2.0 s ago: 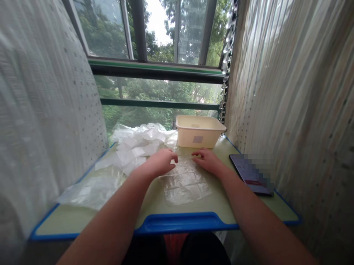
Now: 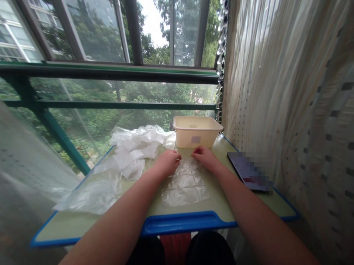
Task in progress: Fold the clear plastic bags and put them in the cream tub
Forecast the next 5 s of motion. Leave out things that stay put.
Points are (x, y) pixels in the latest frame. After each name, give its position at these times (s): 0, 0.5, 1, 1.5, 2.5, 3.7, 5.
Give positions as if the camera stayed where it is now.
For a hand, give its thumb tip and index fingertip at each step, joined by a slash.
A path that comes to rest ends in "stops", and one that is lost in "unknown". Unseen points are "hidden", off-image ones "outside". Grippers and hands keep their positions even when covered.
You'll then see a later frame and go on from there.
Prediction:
left hand: (179, 161)/(181, 161) (176, 158)/(181, 156) (163, 151)/(171, 148) (172, 176)/(168, 171) (179, 156)/(179, 150) (182, 155)/(182, 157) (183, 164)/(176, 161)
right hand: (193, 154)/(193, 153) (196, 161)/(186, 162) (192, 162)/(186, 163) (196, 162)/(193, 161) (185, 164)/(183, 160) (184, 160)/(185, 161) (190, 158)/(189, 154)

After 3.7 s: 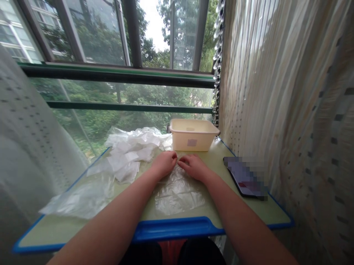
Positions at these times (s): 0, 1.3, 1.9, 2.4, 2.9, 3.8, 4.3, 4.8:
clear plastic bag: (179, 191) (179, 188) (177, 192) (175, 190) (174, 187) (170, 185) (163, 196) (165, 194)
left hand: (176, 158)/(177, 160) (177, 167)/(171, 164) (174, 167)/(171, 165) (171, 162)/(175, 159) (173, 161)/(175, 154) (158, 169)/(162, 169) (149, 206)/(161, 191) (159, 203)/(163, 203)
right hand: (179, 163)/(180, 164) (185, 161)/(184, 157) (180, 166)/(181, 165) (179, 165)/(180, 163) (180, 164)/(179, 164) (179, 177)/(175, 175) (175, 205)/(174, 202) (175, 202)/(174, 198)

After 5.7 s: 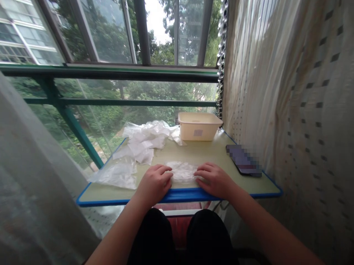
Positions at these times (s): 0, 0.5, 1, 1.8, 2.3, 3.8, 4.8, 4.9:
clear plastic bag: (183, 172) (188, 169) (189, 168) (187, 166) (186, 166) (181, 161) stops
left hand: (170, 178)/(175, 176) (185, 181)/(184, 175) (180, 173)/(182, 174) (180, 176)/(183, 174) (183, 178)/(183, 178) (177, 175)/(180, 172) (180, 169)/(179, 171) (180, 171)/(180, 171)
right hand: (199, 180)/(195, 177) (197, 177)/(194, 177) (200, 176)/(195, 170) (200, 172)/(195, 170) (202, 167)/(197, 166) (193, 162)/(191, 163) (189, 160)/(190, 162) (190, 159)/(189, 161)

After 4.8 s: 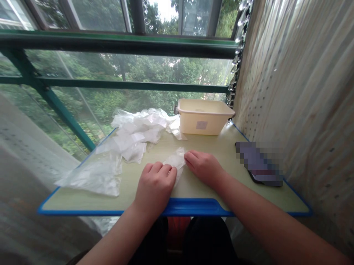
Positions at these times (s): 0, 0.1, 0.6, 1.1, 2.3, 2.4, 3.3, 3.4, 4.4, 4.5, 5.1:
clear plastic bag: (175, 163) (176, 162) (175, 161) (171, 172) (163, 172) (163, 172) (163, 172) (163, 172) (163, 172) (163, 172) (169, 169)
left hand: (174, 174)/(173, 175) (173, 176)/(174, 175) (172, 180)/(175, 180) (157, 187)/(165, 180) (173, 206)/(170, 189) (171, 204)/(169, 189) (158, 195)/(162, 185) (156, 196)/(161, 188) (155, 190)/(160, 181) (155, 190)/(160, 181) (150, 187)/(154, 181)
right hand: (188, 160)/(188, 163) (188, 160)/(188, 161) (188, 161)/(187, 161) (194, 174)/(186, 170) (187, 169)/(184, 169) (187, 169)/(185, 170) (191, 168)/(188, 172) (192, 168)/(189, 171) (182, 158)/(179, 154) (176, 160)/(173, 154) (177, 167)/(178, 166)

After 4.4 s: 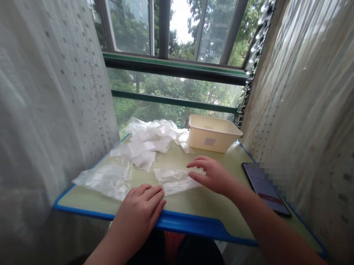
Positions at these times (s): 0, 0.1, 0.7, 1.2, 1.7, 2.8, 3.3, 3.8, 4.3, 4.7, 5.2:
clear plastic bag: (177, 180) (177, 180) (179, 182) (189, 160) (183, 162) (186, 155) (182, 172) (182, 182) (179, 192) stops
left hand: (162, 200)/(167, 192) (162, 200)/(168, 192) (160, 197)/(163, 191) (185, 149)/(189, 152) (184, 149)/(186, 156) (177, 141)/(172, 148) (179, 157)/(173, 156) (171, 161)/(168, 168) (174, 163)/(171, 166) (172, 154)/(172, 148) (181, 169)/(181, 170)
right hand: (191, 172)/(187, 167) (184, 173)/(182, 167) (185, 180)/(186, 179) (189, 153)/(191, 152) (194, 145)/(191, 147) (195, 152)/(196, 154) (190, 164)/(190, 154) (197, 149)/(193, 153) (196, 174)/(189, 155) (203, 169)/(200, 169) (194, 167)/(192, 169)

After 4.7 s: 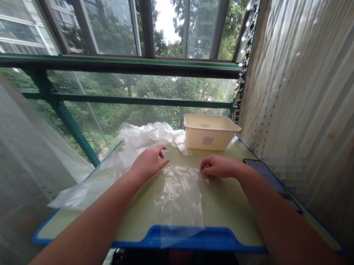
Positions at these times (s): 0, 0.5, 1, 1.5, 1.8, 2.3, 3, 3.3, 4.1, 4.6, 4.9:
clear plastic bag: (180, 202) (181, 205) (188, 191) (189, 191) (189, 195) (191, 193) (191, 190) (191, 191) (194, 194) stops
left hand: (170, 160)/(168, 153) (181, 176)/(181, 176) (172, 187)/(171, 180) (173, 179)/(173, 171) (177, 177)/(174, 168) (182, 170)/(182, 164) (177, 163)/(180, 150) (178, 162)/(182, 147) (187, 176)/(189, 161) (178, 171)/(184, 173) (176, 186)/(187, 177)
right hand: (205, 173)/(201, 173) (194, 172)/(193, 174) (200, 154)/(201, 159) (202, 155)/(202, 160) (200, 160)/(197, 163) (204, 170)/(199, 171) (211, 169)/(211, 165) (210, 164)/(208, 163) (205, 166)/(204, 165) (213, 175)/(208, 169) (213, 175)/(208, 170)

